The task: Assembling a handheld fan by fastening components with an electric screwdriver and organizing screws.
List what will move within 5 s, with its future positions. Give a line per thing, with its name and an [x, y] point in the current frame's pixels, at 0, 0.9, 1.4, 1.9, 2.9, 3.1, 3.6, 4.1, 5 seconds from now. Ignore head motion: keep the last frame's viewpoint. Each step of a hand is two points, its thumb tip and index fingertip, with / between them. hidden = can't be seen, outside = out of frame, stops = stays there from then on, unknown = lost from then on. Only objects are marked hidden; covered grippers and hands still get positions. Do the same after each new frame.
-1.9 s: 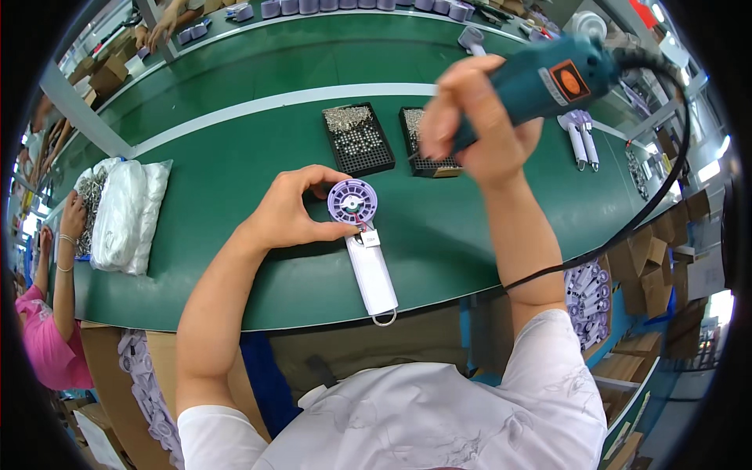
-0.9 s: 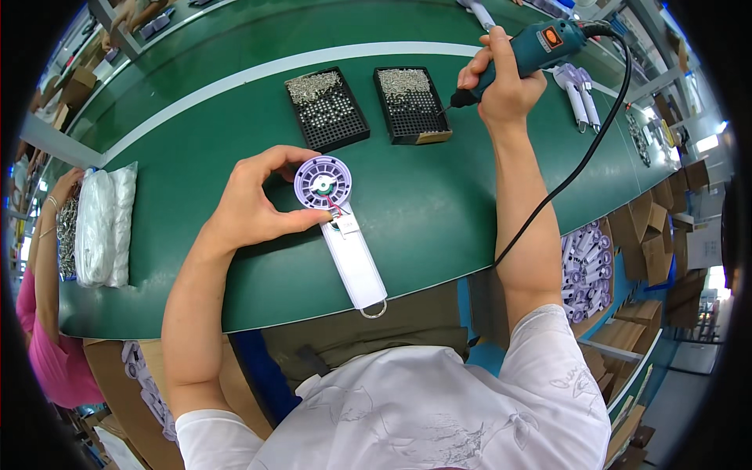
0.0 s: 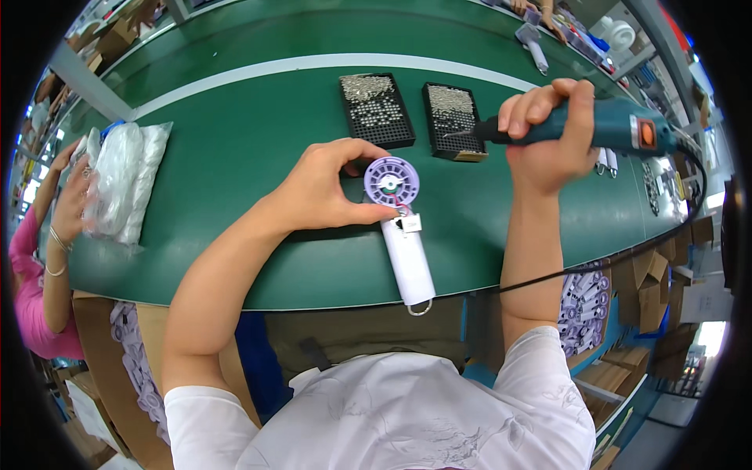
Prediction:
teal electric screwdriver: [570, 127] [500, 114] [442, 73] [515, 50] [457, 50] [440, 43] [512, 54] [489, 64] [494, 88]
purple and white handheld fan: [402, 233] [414, 229] [432, 224] [421, 227] [422, 230] [418, 230] [412, 220] [410, 220] [428, 200]
left hand: [386, 215]/[386, 160] [394, 215]/[387, 160] [402, 214]/[389, 158] [398, 214]/[393, 157] [397, 215]/[393, 159] [396, 215]/[392, 158] [386, 204]/[375, 151] [385, 205]/[373, 152] [398, 200]/[389, 151]
right hand: [586, 91]/[551, 74] [447, 85]/[432, 87] [386, 74]/[391, 78] [483, 20]/[458, 23] [417, 32]/[413, 47] [393, 35]/[395, 47] [500, 15]/[463, 21] [435, 46]/[426, 66] [433, 95]/[436, 99]

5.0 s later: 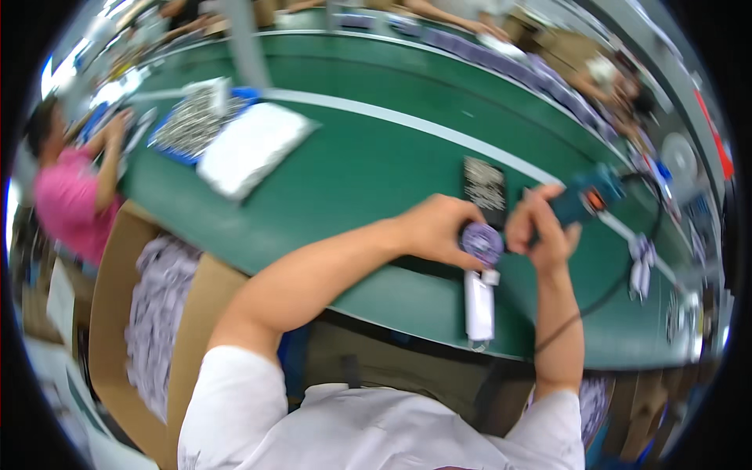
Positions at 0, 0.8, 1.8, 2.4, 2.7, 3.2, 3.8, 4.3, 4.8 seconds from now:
teal electric screwdriver: [570, 207] [480, 303] [620, 252] [627, 216] [617, 214] [627, 233] [580, 231] [576, 240] [575, 246]
purple and white handheld fan: [479, 281] [452, 259] [626, 250] stops
left hand: [474, 269]/[477, 229] [464, 264]/[464, 222] [430, 177]/[422, 171] [423, 162]/[412, 160] [418, 158]/[403, 156] [421, 154]/[402, 155] [407, 140]/[382, 145] [412, 121]/[388, 130] [421, 127]/[397, 136]
right hand: [532, 201]/[531, 204] [467, 322]/[496, 282] [611, 263]/[618, 267] [616, 194]/[609, 199] [606, 191]/[601, 195] [611, 206]/[605, 207] [554, 218]/[567, 211] [556, 230]/[565, 218] [559, 228]/[565, 222]

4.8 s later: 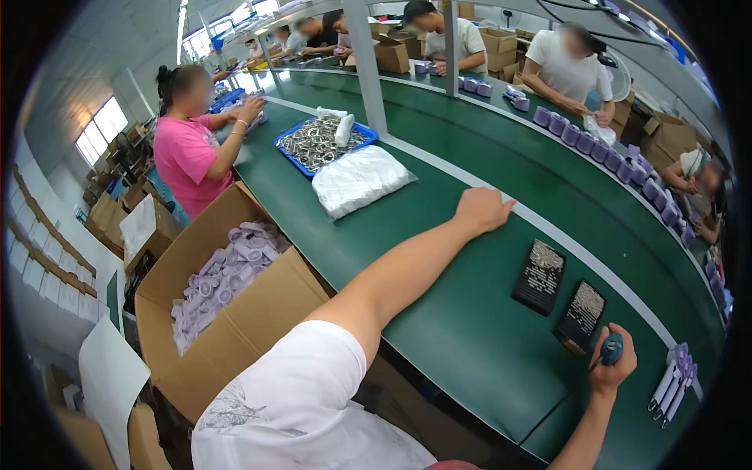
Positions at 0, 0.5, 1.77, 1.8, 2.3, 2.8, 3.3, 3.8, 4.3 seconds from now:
teal electric screwdriver: [611, 350] [643, 367] [659, 365] [657, 365] [624, 368] [606, 362] [610, 369] [612, 363] [612, 363]
black perforated screw tray: [539, 276] [539, 276] [539, 276] [539, 276] [541, 283] [513, 302] [512, 311] [512, 311] [500, 295]
left hand: [514, 204]/[492, 207] [537, 222]/[520, 224] [536, 238]/[527, 227] [536, 241]/[530, 228] [534, 246]/[537, 243] [506, 259]/[514, 256] [510, 243]/[516, 243] [505, 214]/[497, 240] [502, 206]/[502, 227]
right hand: [607, 330]/[614, 326] [636, 346]/[641, 338] [658, 340]/[655, 339] [657, 340]/[654, 339] [614, 344]/[635, 329] [613, 359]/[616, 339] [623, 373]/[624, 343] [509, 296]/[553, 304] [481, 318]/[525, 284]

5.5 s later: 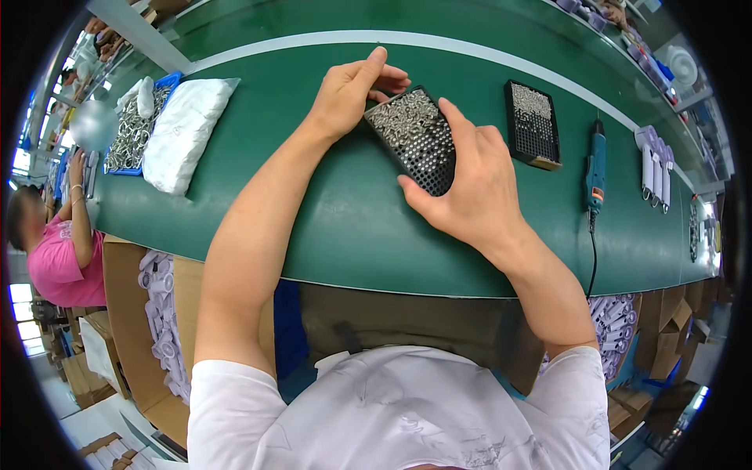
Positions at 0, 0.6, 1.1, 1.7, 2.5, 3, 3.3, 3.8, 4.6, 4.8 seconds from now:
black perforated screw tray: [417, 141] [417, 138] [412, 144] [407, 139] [401, 145] [398, 144] [407, 143] [406, 144] [395, 158] [394, 160]
left hand: [378, 50]/[403, 76] [362, 41]/[402, 71] [359, 38]/[401, 69] [359, 39]/[402, 70] [353, 38]/[397, 68] stops
right hand: [415, 182]/[446, 108] [418, 182]/[443, 105] [415, 186]/[440, 107] [414, 181]/[433, 102] [413, 186]/[432, 103] [409, 187]/[428, 104] [413, 186]/[430, 103] [409, 187]/[434, 108] [408, 194]/[427, 114] [409, 195]/[420, 114]

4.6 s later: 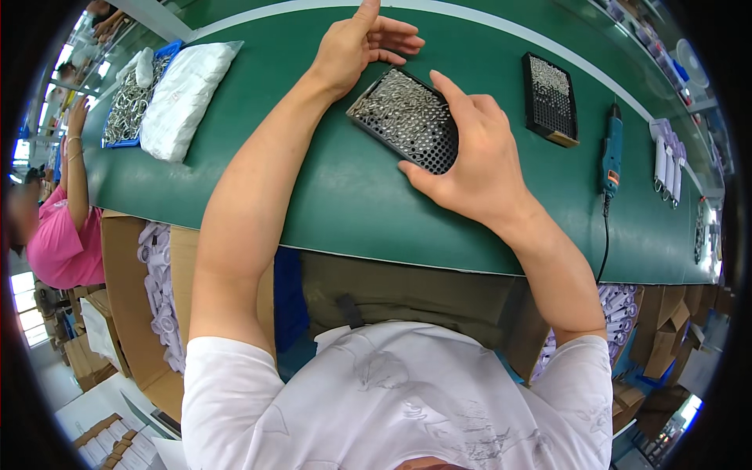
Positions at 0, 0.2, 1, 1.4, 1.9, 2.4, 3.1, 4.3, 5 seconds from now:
black perforated screw tray: [408, 120] [407, 122] [403, 119] [408, 125] [404, 124] [400, 123] [409, 118] [401, 122] [391, 132]
right hand: [420, 158]/[444, 75] [421, 159]/[437, 74] [416, 163]/[433, 77] [418, 161]/[440, 75] [415, 162]/[440, 78] [419, 163]/[436, 77] [413, 163]/[440, 77] [414, 167]/[431, 79] [410, 172]/[426, 87]

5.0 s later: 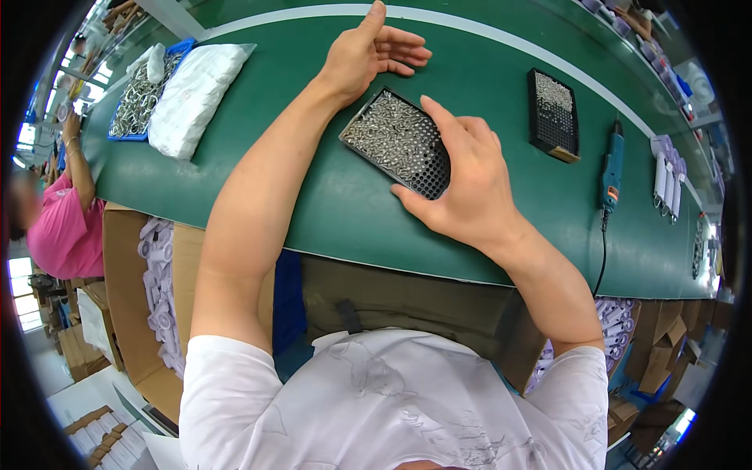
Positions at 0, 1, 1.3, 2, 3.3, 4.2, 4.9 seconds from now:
black perforated screw tray: [398, 142] [412, 128] [414, 132] [409, 129] [452, 104] stops
right hand: [414, 182]/[435, 99] [417, 171]/[447, 95] [423, 175]/[452, 98] [422, 177]/[446, 98] [524, 92]/[492, 86] [526, 95]/[487, 87] [520, 92]/[483, 85]

